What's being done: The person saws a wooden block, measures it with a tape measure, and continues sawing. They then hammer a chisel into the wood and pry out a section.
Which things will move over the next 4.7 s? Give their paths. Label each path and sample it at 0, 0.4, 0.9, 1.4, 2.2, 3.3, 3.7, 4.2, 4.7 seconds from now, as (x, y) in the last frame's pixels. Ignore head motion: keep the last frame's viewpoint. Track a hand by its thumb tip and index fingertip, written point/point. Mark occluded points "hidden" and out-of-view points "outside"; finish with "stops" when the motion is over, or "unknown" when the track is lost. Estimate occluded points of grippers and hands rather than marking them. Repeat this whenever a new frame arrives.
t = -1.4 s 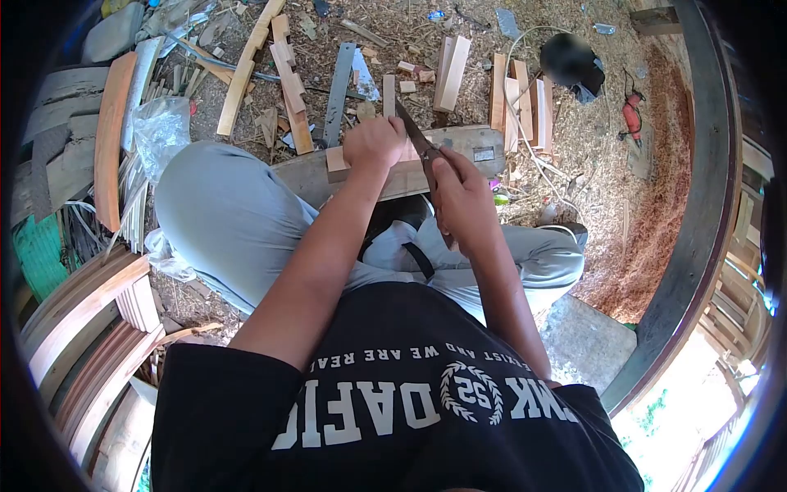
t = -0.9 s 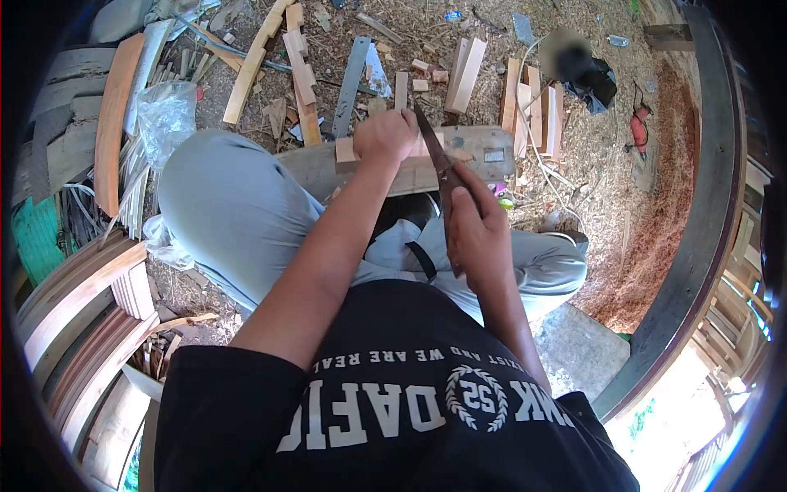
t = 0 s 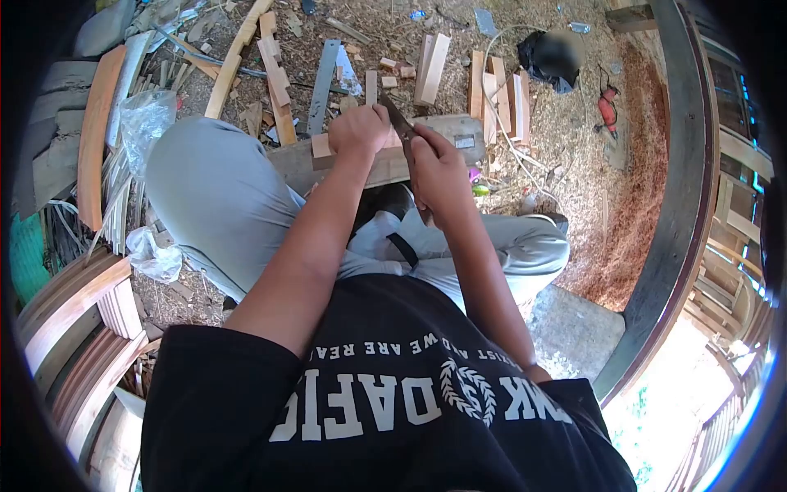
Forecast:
hand saw with brown wooden handle: (407, 135) (408, 138) (409, 143) (413, 143) (398, 162) (406, 193) (411, 201) (445, 208) (418, 182)
short pale wooden block: (359, 140) (360, 142) (362, 145) (372, 128) (355, 136) (360, 147) (362, 155) stops
left hand: (377, 106)/(367, 128) (376, 108)/(367, 129) (375, 114)/(369, 122) (381, 101)/(374, 112) (369, 115)/(359, 123) (377, 116)/(365, 132) (379, 132)/(371, 130) (370, 143)/(361, 136) (379, 142)/(369, 138)
right hand: (421, 139)/(418, 131) (420, 144)/(415, 138) (420, 170)/(423, 154) (418, 192)/(428, 166) (405, 207)/(407, 183) (412, 230)/(414, 211) (415, 239)/(415, 219) (448, 248)/(451, 224) (424, 226)/(428, 203)

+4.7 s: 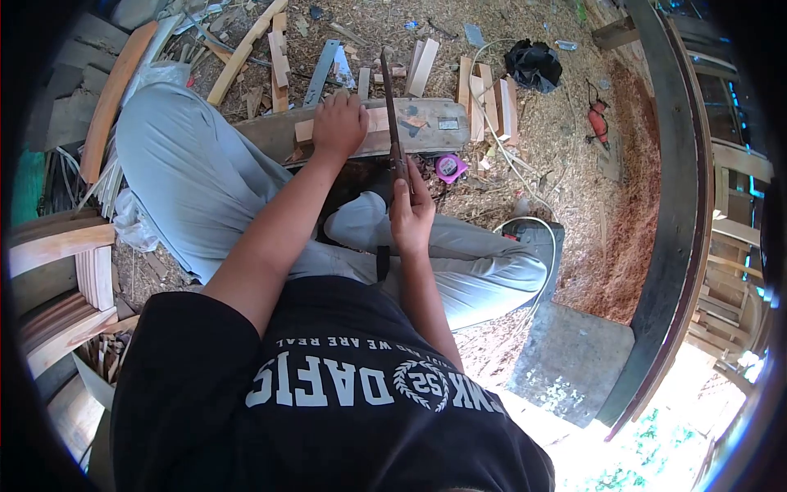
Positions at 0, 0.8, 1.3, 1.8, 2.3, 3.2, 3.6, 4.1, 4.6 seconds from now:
hand saw with brown wooden handle: (395, 135) (386, 138) (388, 140) (427, 139) (405, 66) (376, 39) stops
left hand: (362, 109)/(353, 106) (357, 104)/(352, 103) (358, 102)/(353, 102) (362, 110)/(352, 102) (342, 92)/(328, 105) (342, 91)/(330, 100) (328, 125)/(332, 110) (330, 139)/(333, 105) (338, 131)/(337, 105)
right hand: (400, 181)/(406, 163) (392, 179)/(401, 158) (393, 181)/(400, 163) (429, 177)/(437, 160) (397, 60)/(403, 46) (377, 46)/(374, 37) (415, 131)/(416, 116) (344, 230)/(354, 218) (364, 233)/(369, 219)

